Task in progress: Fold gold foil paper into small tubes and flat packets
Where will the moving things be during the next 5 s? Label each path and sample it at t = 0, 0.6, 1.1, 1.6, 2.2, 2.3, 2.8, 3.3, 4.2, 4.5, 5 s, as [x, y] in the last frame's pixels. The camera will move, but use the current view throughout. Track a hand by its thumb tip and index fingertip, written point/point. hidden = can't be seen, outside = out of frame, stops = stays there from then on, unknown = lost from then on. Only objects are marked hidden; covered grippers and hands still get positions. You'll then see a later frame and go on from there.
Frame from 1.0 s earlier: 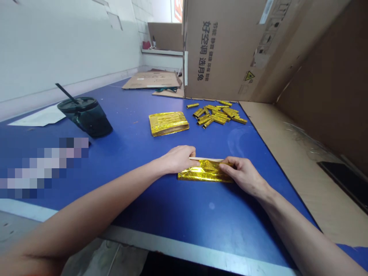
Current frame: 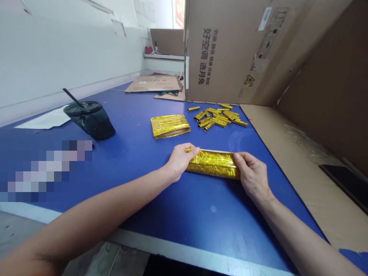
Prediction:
gold foil paper sheet with tan backing: [213, 163] [213, 163] [204, 164] [208, 163] [207, 163] [208, 163] [208, 164] [212, 162] [215, 174] [215, 174] [220, 170]
left hand: [201, 149]/[197, 154] [198, 146]/[195, 153] [202, 149]/[199, 152] [207, 156]/[205, 150] [207, 171]/[208, 154] [207, 169]/[208, 153] [211, 158]/[213, 146] [206, 156]/[202, 149] [211, 156]/[210, 154] [211, 154]/[210, 153] [228, 191]/[224, 173]
right hand: [235, 156]/[232, 160] [234, 154]/[235, 165] [215, 174]/[204, 168] [208, 181]/[202, 165] [208, 186]/[204, 168] [204, 190]/[203, 169] [194, 200]/[199, 174] [214, 176]/[215, 177] [222, 162]/[222, 171] [224, 162]/[224, 170] [228, 163]/[227, 169]

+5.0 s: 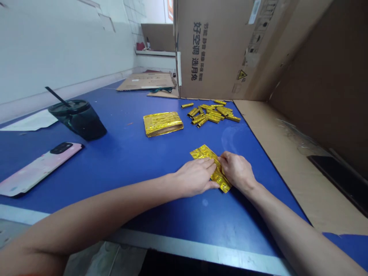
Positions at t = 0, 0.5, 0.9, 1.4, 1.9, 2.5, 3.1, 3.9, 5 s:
gold foil paper sheet with tan backing: [213, 166] [213, 165] [207, 159] [208, 155] [213, 156] [210, 157] [208, 156] [210, 161] [201, 161]
left hand: [220, 185]/[217, 168] [220, 200]/[224, 175] [218, 201]/[220, 176] [205, 166]/[203, 164] [204, 168]/[209, 164] [199, 163]/[208, 158] [205, 171]/[201, 148] [212, 180]/[205, 151] [200, 180]/[192, 155]
right hand: [221, 158]/[220, 164] [225, 160]/[223, 158] [205, 168]/[200, 158] [213, 166]/[217, 163] [203, 170]/[203, 154] [206, 170]/[219, 153] [206, 171]/[219, 153] [209, 173]/[216, 155] [212, 171]/[208, 171]

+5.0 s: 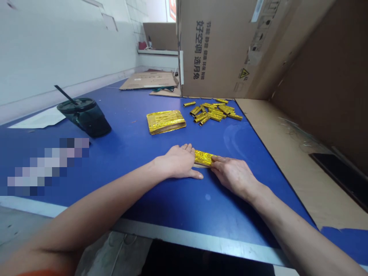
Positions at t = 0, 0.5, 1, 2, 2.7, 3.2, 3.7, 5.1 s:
gold foil paper sheet with tan backing: [204, 158] [205, 159] [204, 154] [206, 153] [205, 151] [201, 149] [208, 153] [210, 153]
left hand: [203, 177]/[195, 152] [196, 156]/[194, 158] [197, 154]/[198, 143] [212, 171]/[205, 149] [204, 153]/[200, 138] [222, 158]/[221, 147] [213, 190]/[212, 161] unknown
right hand: [214, 168]/[211, 167] [225, 149]/[223, 146] [203, 175]/[200, 159] [200, 178]/[205, 152] [201, 184]/[208, 158] [203, 186]/[205, 159] [219, 164]/[223, 157] [206, 177]/[211, 155]

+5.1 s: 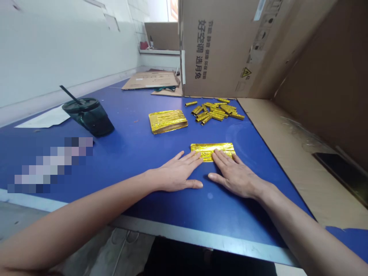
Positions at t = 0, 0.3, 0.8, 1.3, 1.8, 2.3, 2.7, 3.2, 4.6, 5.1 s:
right hand: [208, 176]/[212, 155] [219, 163]/[225, 151] [222, 160]/[225, 157] [228, 152]/[232, 132] [228, 163]/[225, 166] [224, 163]/[228, 172] [226, 159]/[227, 166] [226, 159]/[228, 163] [224, 159]/[227, 160] [216, 163]/[213, 167]

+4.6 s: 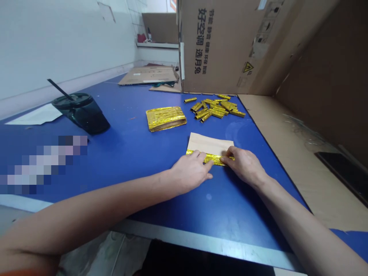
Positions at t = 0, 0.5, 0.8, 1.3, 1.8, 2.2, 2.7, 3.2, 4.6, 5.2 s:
gold foil paper sheet with tan backing: [210, 150] [211, 150] [212, 147] [214, 150] [217, 151] [218, 152] [229, 179] [228, 178] [206, 165] [210, 164]
left hand: [210, 174]/[210, 164] [217, 184]/[210, 167] [210, 171]/[208, 154] [210, 153]/[201, 136] [212, 154]/[207, 133] [213, 158]/[208, 141] [221, 183]/[227, 160] [221, 225]/[224, 178] [212, 176]/[202, 160] [207, 185]/[201, 164]
right hand: [224, 158]/[227, 159] [215, 163]/[212, 166] [213, 171]/[216, 169] [199, 197]/[204, 165] [196, 206]/[200, 177] [197, 212]/[199, 184] [219, 152]/[212, 147] [219, 151]/[215, 144] [202, 172]/[199, 154] [227, 179]/[219, 155]

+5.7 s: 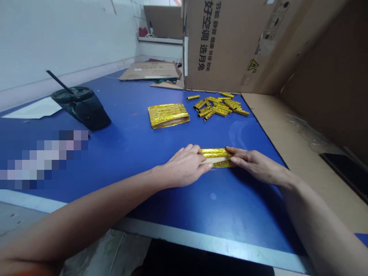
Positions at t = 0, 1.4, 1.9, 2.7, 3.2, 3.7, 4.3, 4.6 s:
gold foil paper sheet with tan backing: [215, 158] [214, 158] [214, 158] [218, 163] [218, 162] [218, 163] [219, 167] [218, 167]
left hand: [211, 164]/[206, 165] [201, 162]/[210, 158] [202, 163]/[208, 158] [224, 210]/[220, 173] [220, 211]/[222, 174] [208, 222]/[221, 181] [228, 238]/[227, 186] [220, 235]/[227, 186]
right hand: [230, 159]/[225, 164] [225, 158]/[226, 150] [225, 159]/[223, 158] [232, 155]/[225, 150] [231, 155]/[225, 150] [231, 155]/[225, 149] stops

